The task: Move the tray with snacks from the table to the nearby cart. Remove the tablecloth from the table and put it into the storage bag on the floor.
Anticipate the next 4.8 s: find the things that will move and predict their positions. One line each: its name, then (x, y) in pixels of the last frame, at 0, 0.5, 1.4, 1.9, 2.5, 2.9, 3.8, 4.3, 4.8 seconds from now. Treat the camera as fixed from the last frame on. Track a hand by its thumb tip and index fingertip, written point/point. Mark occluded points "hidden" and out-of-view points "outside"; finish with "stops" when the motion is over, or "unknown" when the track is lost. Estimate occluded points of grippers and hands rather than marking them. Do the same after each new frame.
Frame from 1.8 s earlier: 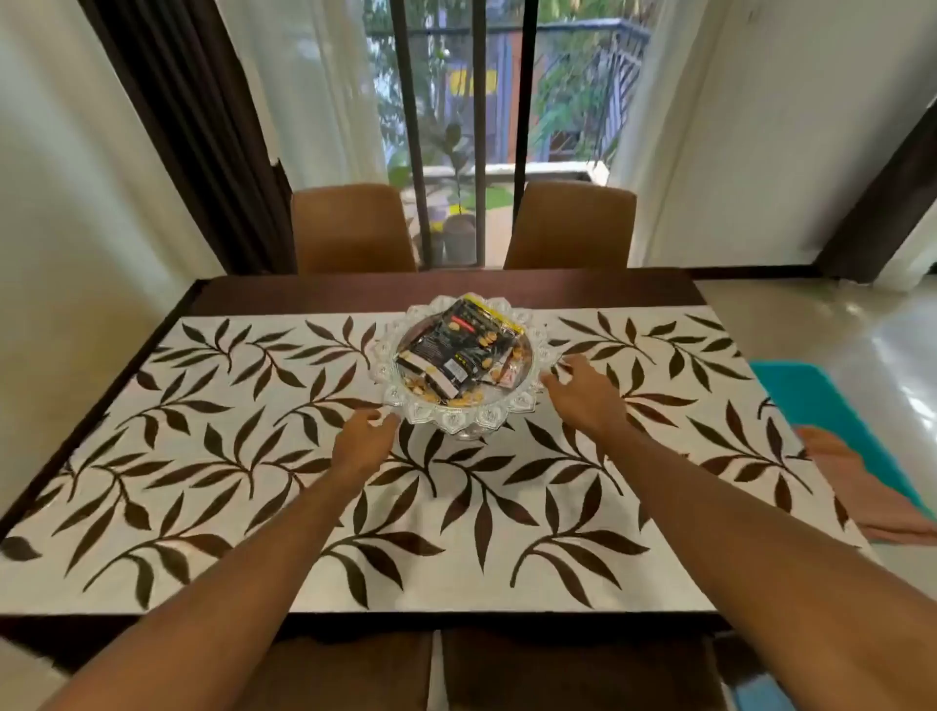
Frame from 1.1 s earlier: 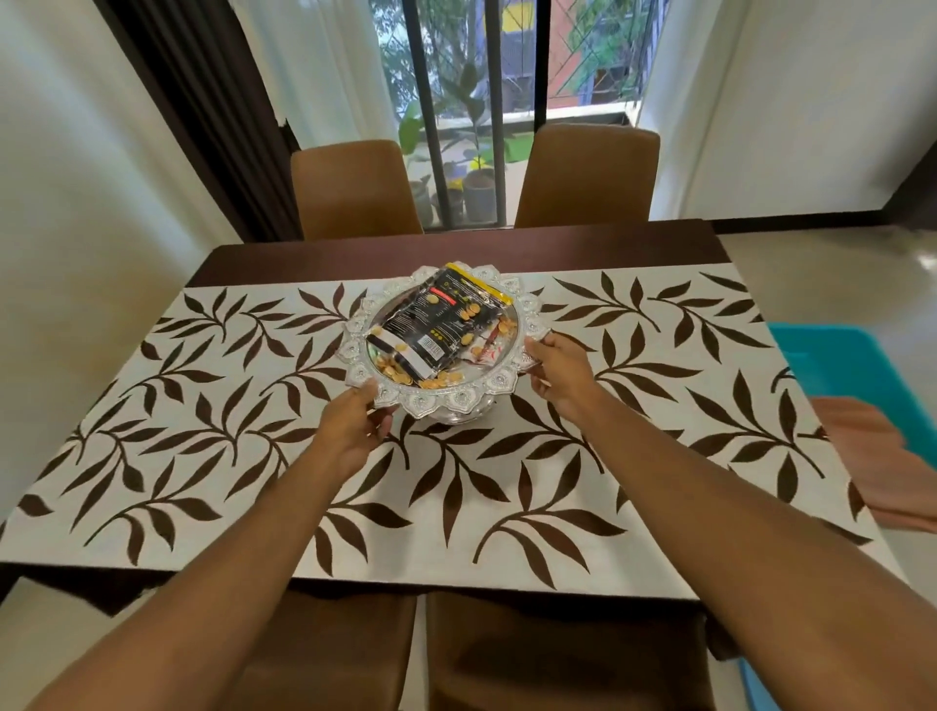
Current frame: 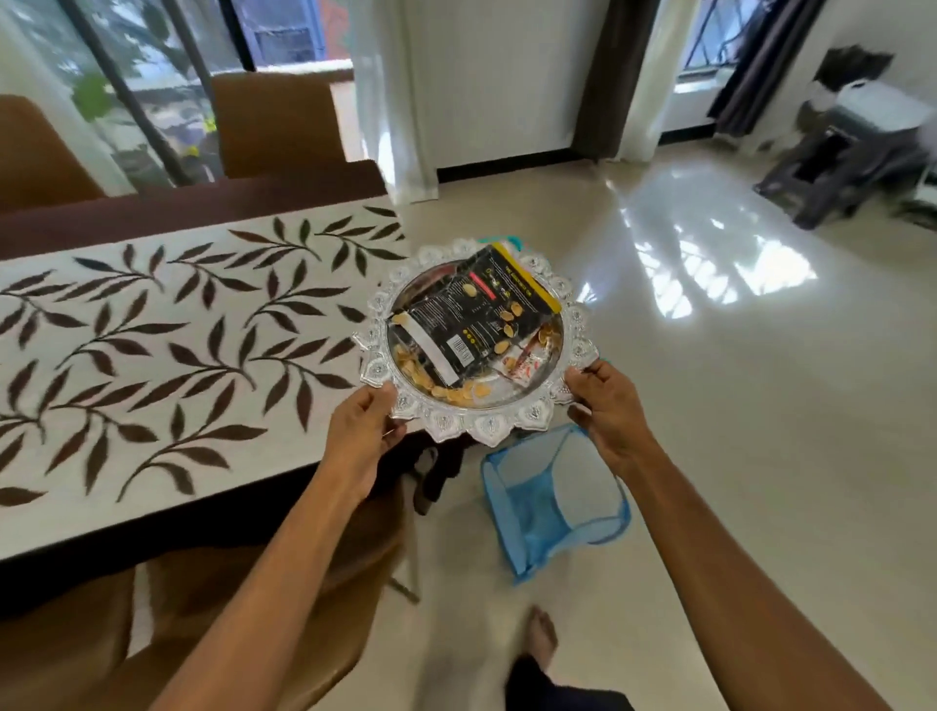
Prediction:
silver pedestal tray with snacks: (474, 337) (567, 300) (465, 243) stops
brown and white leaf-print tablecloth: (161, 359) (161, 359) (161, 359) (161, 359) (161, 359) (161, 359) (161, 359) (125, 372) (129, 360)
left hand: (394, 386)/(401, 395) (511, 325)/(516, 323) (431, 265)/(438, 261) (434, 271)/(439, 267) (438, 275)/(433, 278) (452, 289)/(454, 285) (326, 466)/(301, 453) (123, 496)/(72, 483) (101, 513)/(69, 473)
right hand: (563, 377)/(563, 362) (637, 324)/(643, 322) (510, 251)/(512, 246) (509, 259)/(511, 257) (508, 265)/(508, 269) (526, 279)/(525, 287) (409, 389)/(403, 374) (294, 416)/(336, 385) (66, 474)/(95, 431)

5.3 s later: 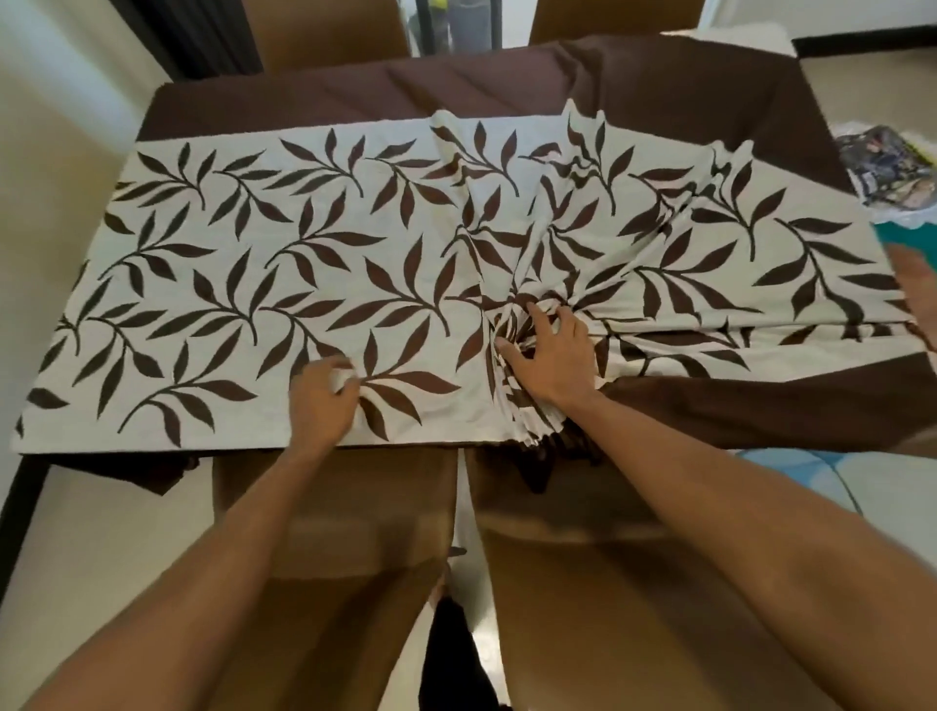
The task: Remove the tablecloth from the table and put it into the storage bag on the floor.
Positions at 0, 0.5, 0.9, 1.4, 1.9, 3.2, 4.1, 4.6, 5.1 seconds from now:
brown and white leaf-print tablecloth: (476, 257) (452, 264) (458, 261) (461, 268) (468, 269) (439, 284) (487, 288) (522, 289) (491, 303)
left hand: (356, 377)/(349, 365) (215, 367)/(218, 371) (382, 343)/(388, 342) (264, 368)/(257, 357) (404, 330)/(380, 318) (333, 283)/(329, 276) (439, 285)/(417, 232) (455, 284)/(458, 259) (438, 312)/(432, 307)
right hand: (500, 338)/(535, 306) (419, 348)/(476, 308) (421, 331)/(442, 317) (413, 356)/(449, 316) (425, 353)/(441, 316) (441, 260)/(501, 224) (439, 346)/(506, 294) (570, 280)/(560, 244) (461, 266)/(456, 253)

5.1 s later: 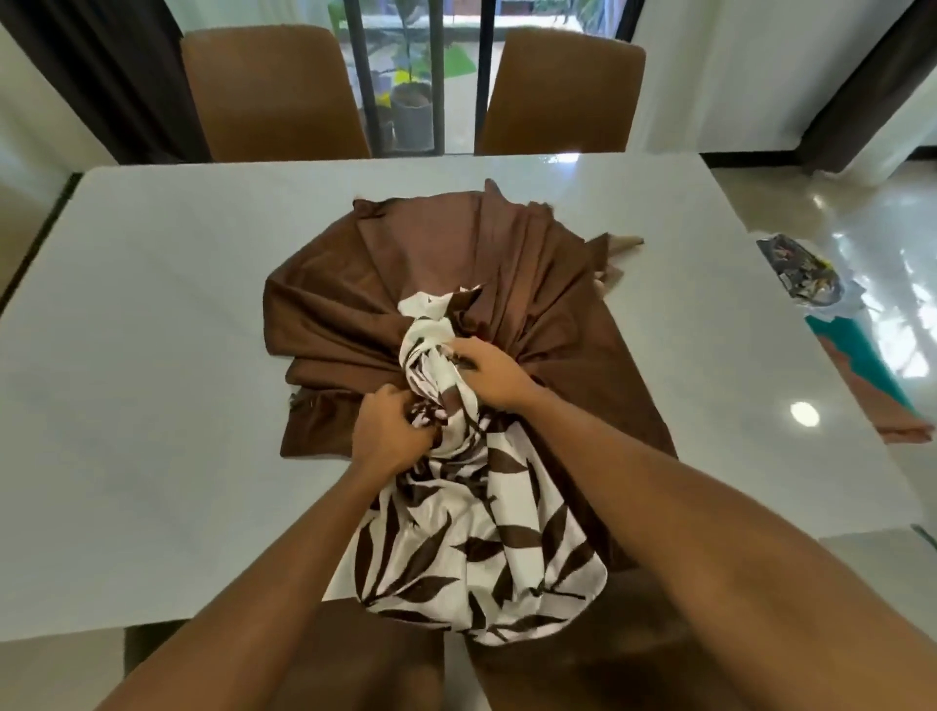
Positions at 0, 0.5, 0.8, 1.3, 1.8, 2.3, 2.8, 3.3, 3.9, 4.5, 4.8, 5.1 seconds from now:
brown and white leaf-print tablecloth: (461, 388) (480, 381) (500, 383) (510, 395) (523, 416) (577, 454) (626, 518) (892, 695) outside (865, 573) (795, 598) (777, 574)
left hand: (437, 426)/(424, 416) (427, 308)/(380, 300) (523, 352)/(488, 329) (484, 411)/(487, 397) (530, 411)/(497, 356) (580, 444)/(569, 422) (649, 514)/(626, 417) outside outside (857, 574)/(805, 547) (806, 595)/(786, 566) (795, 590)/(772, 554)
right hand: (454, 371)/(446, 356) (451, 532)/(518, 426) (529, 482)/(514, 448) (516, 349)/(518, 302) (523, 392)/(531, 349) (627, 507)/(556, 398) (676, 516)/(673, 479) outside outside (917, 578)/(934, 566) (835, 579)/(837, 586) (812, 571)/(809, 574)

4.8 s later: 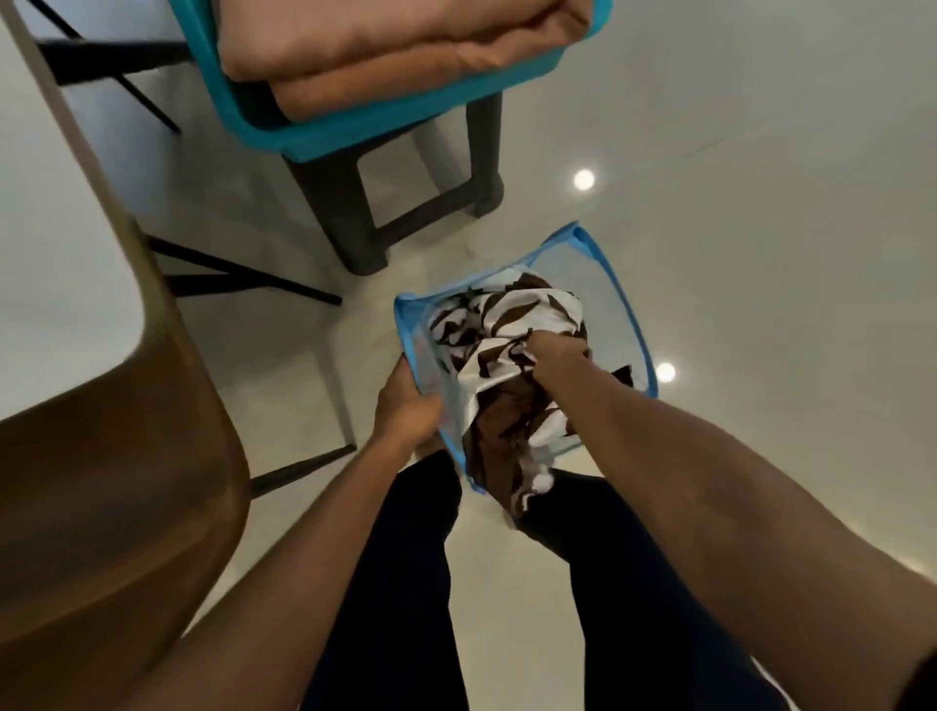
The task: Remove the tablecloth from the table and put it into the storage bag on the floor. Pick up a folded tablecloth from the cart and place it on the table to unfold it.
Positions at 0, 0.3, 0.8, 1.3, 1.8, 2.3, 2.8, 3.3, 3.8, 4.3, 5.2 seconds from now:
brown and white leaf-print tablecloth: (505, 367) (482, 345) (493, 335) stops
folded orange tablecloth: (395, 41) (395, 41) (395, 41) (395, 41) (401, 68) (397, 40) (429, 6) (431, 22) outside hidden outside
left hand: (437, 398)/(429, 357) (432, 390)/(421, 340) (442, 334)/(415, 314) (361, 56)/outside (367, 84)/(356, 13) outside outside outside unknown
right hand: (533, 338)/(549, 339) (506, 334)/(509, 337) (577, 317)/(579, 320) (575, 59)/(580, 9) (500, 30)/outside outside outside outside unknown

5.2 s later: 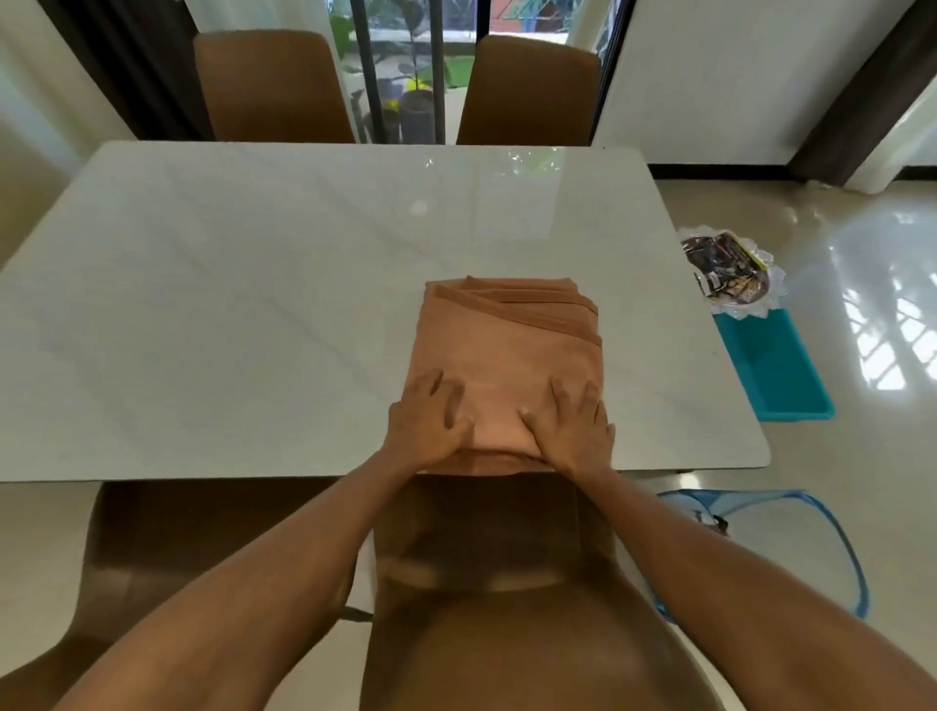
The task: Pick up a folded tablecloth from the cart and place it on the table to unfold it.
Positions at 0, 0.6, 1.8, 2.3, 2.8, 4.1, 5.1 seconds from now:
folded orange tablecloth: (505, 369) (354, 320) (270, 290) (288, 270) (361, 295) (302, 329) (268, 310)
left hand: (472, 414)/(459, 378) (305, 369)/(298, 333) (172, 287)/(168, 302) unknown
right hand: (525, 405)/(557, 376) (358, 349)/(399, 322) (266, 327)/(323, 296) (328, 304)/(349, 299) (392, 342)/(394, 354) (283, 316)/(311, 293) (283, 194)/(284, 185)

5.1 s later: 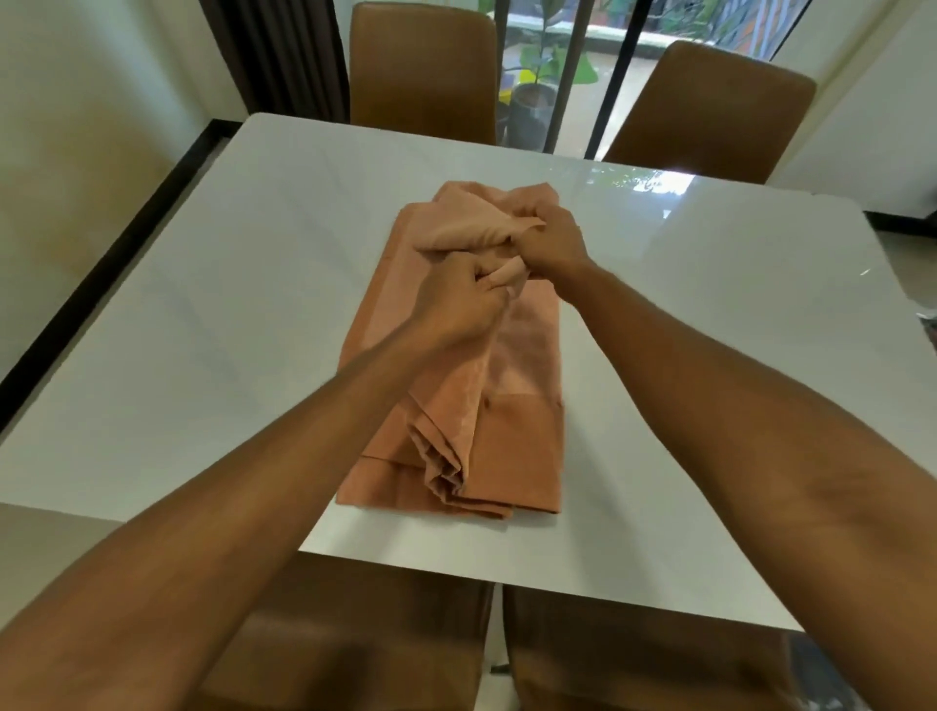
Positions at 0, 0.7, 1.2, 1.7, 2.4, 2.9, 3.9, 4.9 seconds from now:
folded orange tablecloth: (461, 359) (592, 371) (578, 365) (574, 373) (564, 369) (573, 375) (587, 384) (585, 375)
left hand: (502, 284)/(489, 308) (650, 379)/(644, 357) (619, 350)/(600, 318) (623, 308)/(603, 277) (559, 341)/(545, 298) (374, 423)/(339, 409) (512, 391)/(502, 364) (390, 350)/(380, 346)
right hand: (511, 225)/(509, 212) (798, 375)/(786, 365) (634, 345)/(622, 324) (688, 270)/(701, 248) (610, 357)/(618, 329) (432, 430)/(449, 383) (546, 381)/(538, 356) (470, 464)/(447, 438)

